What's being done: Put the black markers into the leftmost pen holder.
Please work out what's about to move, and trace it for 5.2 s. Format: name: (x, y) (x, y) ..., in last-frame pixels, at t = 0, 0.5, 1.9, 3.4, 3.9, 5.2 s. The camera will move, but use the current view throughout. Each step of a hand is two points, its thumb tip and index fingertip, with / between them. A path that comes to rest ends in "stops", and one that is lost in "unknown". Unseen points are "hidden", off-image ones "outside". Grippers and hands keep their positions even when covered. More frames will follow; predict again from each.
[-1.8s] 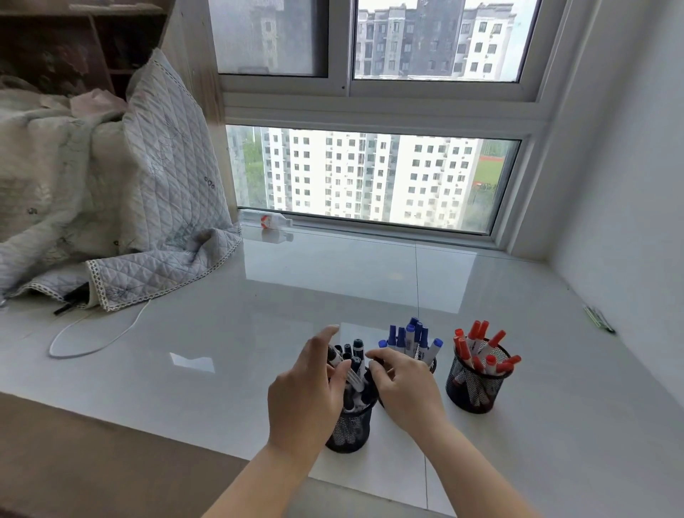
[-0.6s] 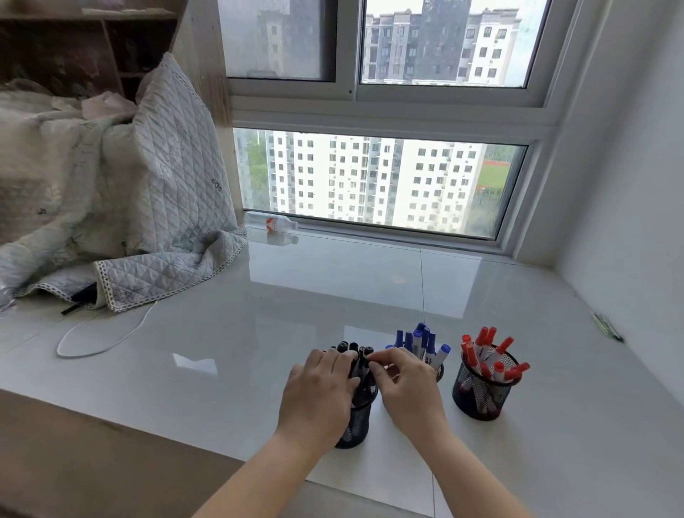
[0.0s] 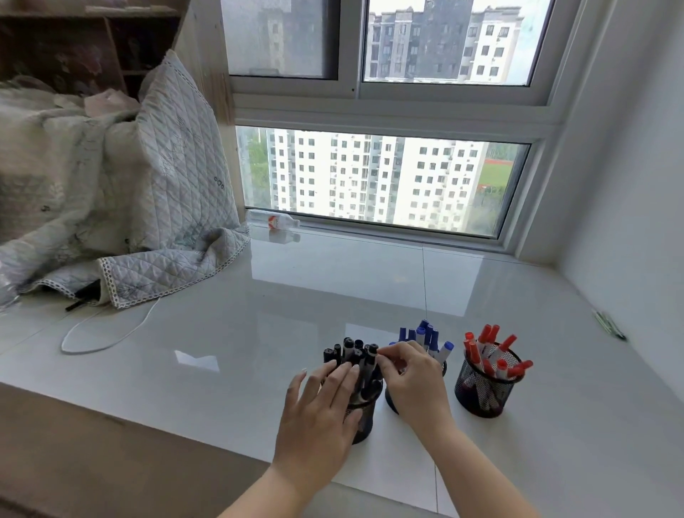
black-capped white marker: hidden (339, 363) (327, 283) (309, 321) (323, 336) hidden
black-capped white marker: (369, 365) (370, 364) (399, 286) (374, 360) (364, 364) hidden
left hand: (358, 412)/(356, 370) (329, 342)/(324, 307) (303, 258)/(300, 267) (332, 331)/(308, 303) (325, 322)/(326, 333) (344, 381)/(349, 358)
right hand: (377, 354)/(375, 353) (383, 346)/(374, 335) (435, 277)/(442, 279) (360, 367)/(382, 310) (365, 392)/(365, 362) (357, 349)/(352, 351)

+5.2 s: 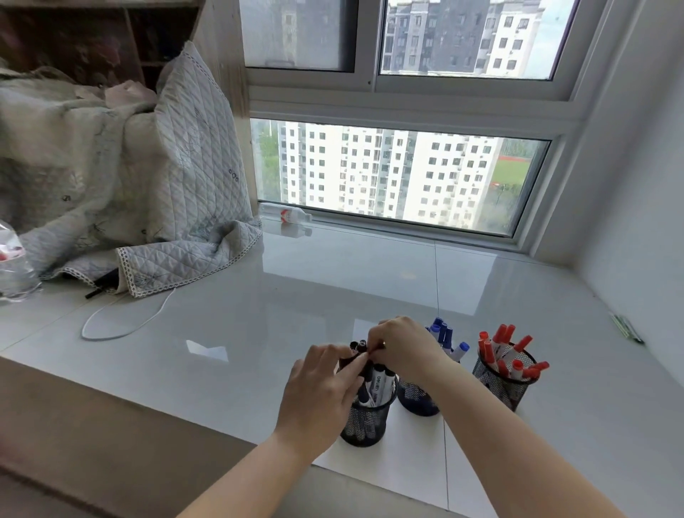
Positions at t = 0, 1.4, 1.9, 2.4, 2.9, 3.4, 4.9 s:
black-capped white marker: hidden (359, 360) (362, 336) (325, 291) (280, 306) (307, 317) (357, 358)
black-capped white marker: (377, 374) (385, 349) (396, 333) (421, 277) (424, 301) (380, 354) (384, 386)
left hand: (358, 376)/(363, 353) (358, 342)/(360, 334) (369, 310)/(360, 304) (292, 307)/(301, 307) (311, 318)/(311, 314) (328, 324)/(328, 328) (362, 343)/(349, 330)
right hand: (371, 345)/(366, 347) (390, 324)/(383, 308) (397, 300)/(400, 303) (445, 293)/(437, 295) (393, 315)/(395, 314) (371, 354)/(380, 347) (370, 399)/(377, 378)

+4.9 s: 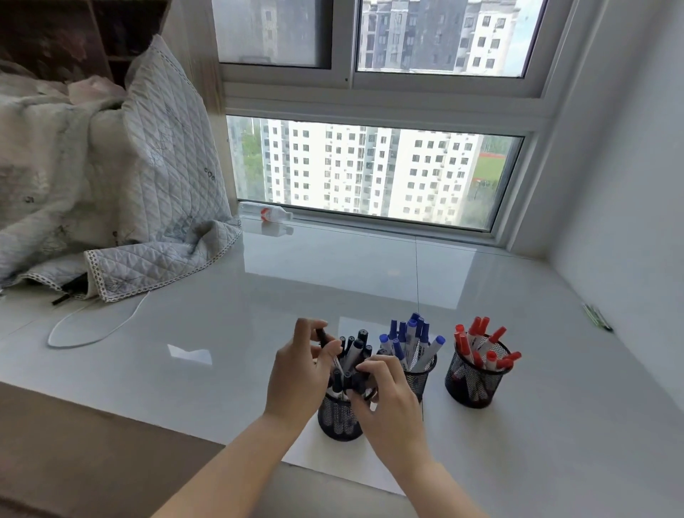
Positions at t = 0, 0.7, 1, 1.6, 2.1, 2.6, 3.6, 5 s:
mesh pen holder with black markers: (340, 412) (340, 412) (346, 399) (322, 373) (321, 370) (352, 389) stops
mesh pen holder with blue markers: (414, 375) (414, 375) (414, 375) (404, 364) (409, 395) (414, 436) (410, 444) (410, 444)
blue-capped white marker: (387, 348) (387, 348) (387, 348) (387, 348) (387, 348) (387, 348) (347, 368) (347, 361)
blue-capped white marker: (430, 355) (430, 355) (430, 355) (430, 355) (430, 355) (430, 355) (477, 383) (439, 421)
left hand: (338, 340)/(324, 328) (338, 380)/(336, 353) (368, 411)/(315, 346) (335, 385)/(302, 356) (330, 380)/(298, 348) (373, 399)/(370, 389) (336, 339)/(340, 361) (373, 374)/(366, 371)
right hand: (347, 396)/(354, 375) (360, 383)/(365, 372) (388, 381)/(390, 374) (380, 374)/(414, 355) (381, 408)/(415, 380) (378, 441)/(416, 408) (481, 360)/(489, 378) (430, 397)/(442, 390)

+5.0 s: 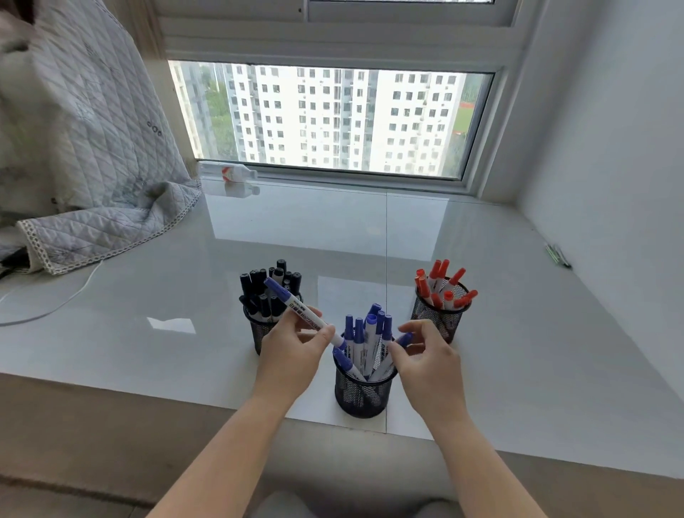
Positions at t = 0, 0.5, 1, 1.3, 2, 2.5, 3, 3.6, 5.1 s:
mesh pen holder with blue markers: (364, 383) (364, 383) (364, 383) (364, 383) (364, 383) (363, 383) (363, 382) (365, 382) (355, 330)
mesh pen holder with red markers: (438, 315) (438, 315) (438, 315) (438, 315) (438, 315) (438, 315) (438, 315) (438, 315) (433, 347)
blue-capped white marker: (305, 312) (326, 318) (334, 337) (347, 347) hidden hidden hidden hidden hidden
blue-capped white marker: (370, 341) (370, 341) (375, 344) (392, 318) (445, 297) (395, 328) (390, 326) (376, 352) hidden
left hand: (329, 322)/(320, 319) (335, 316)/(344, 326) (343, 340)/(314, 288) (352, 336)/(342, 313) (376, 374)/(336, 325) (390, 383)/(351, 324) (390, 381)/(353, 327) (390, 381)/(354, 327) (353, 329)/(320, 303)
right hand: (386, 338)/(397, 330) (378, 330)/(385, 314) (366, 327)/(368, 313) (396, 289)/(407, 293) (413, 301)/(417, 292) (380, 333)/(382, 324) (377, 329)/(396, 298) (378, 334)/(373, 327) (414, 357)/(447, 334)

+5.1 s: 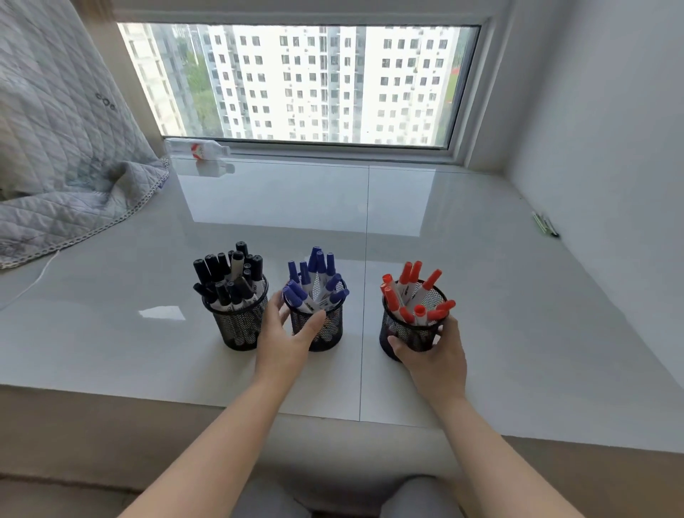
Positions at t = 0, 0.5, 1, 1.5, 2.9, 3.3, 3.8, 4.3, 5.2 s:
mesh pen holder with blue markers: (316, 317) (323, 337) stops
mesh pen holder with red markers: (410, 328) (413, 367) stops
red-capped white marker: hidden (391, 329) (390, 327) (402, 318) (343, 269) (358, 284) (382, 298) (403, 320) hidden
red-capped white marker: hidden (421, 355) (421, 355) (441, 330) (455, 308) (455, 326) (432, 338) (443, 352) hidden
left hand: (323, 314)/(289, 287) (355, 339)/(353, 325) (395, 305)/(381, 301) (397, 281)/(391, 284) (373, 280)/(383, 291) (388, 299)/(374, 292) (391, 290)/(391, 304) (404, 302)/(390, 269) (408, 342)/(404, 311)
right hand: (390, 340)/(426, 313) (388, 381)/(427, 341) (418, 362)/(435, 335) (438, 310)/(445, 316) (435, 315)/(444, 308) (440, 322)/(460, 303) (444, 338)/(443, 329) (443, 345)/(438, 337) (403, 377)/(461, 317)

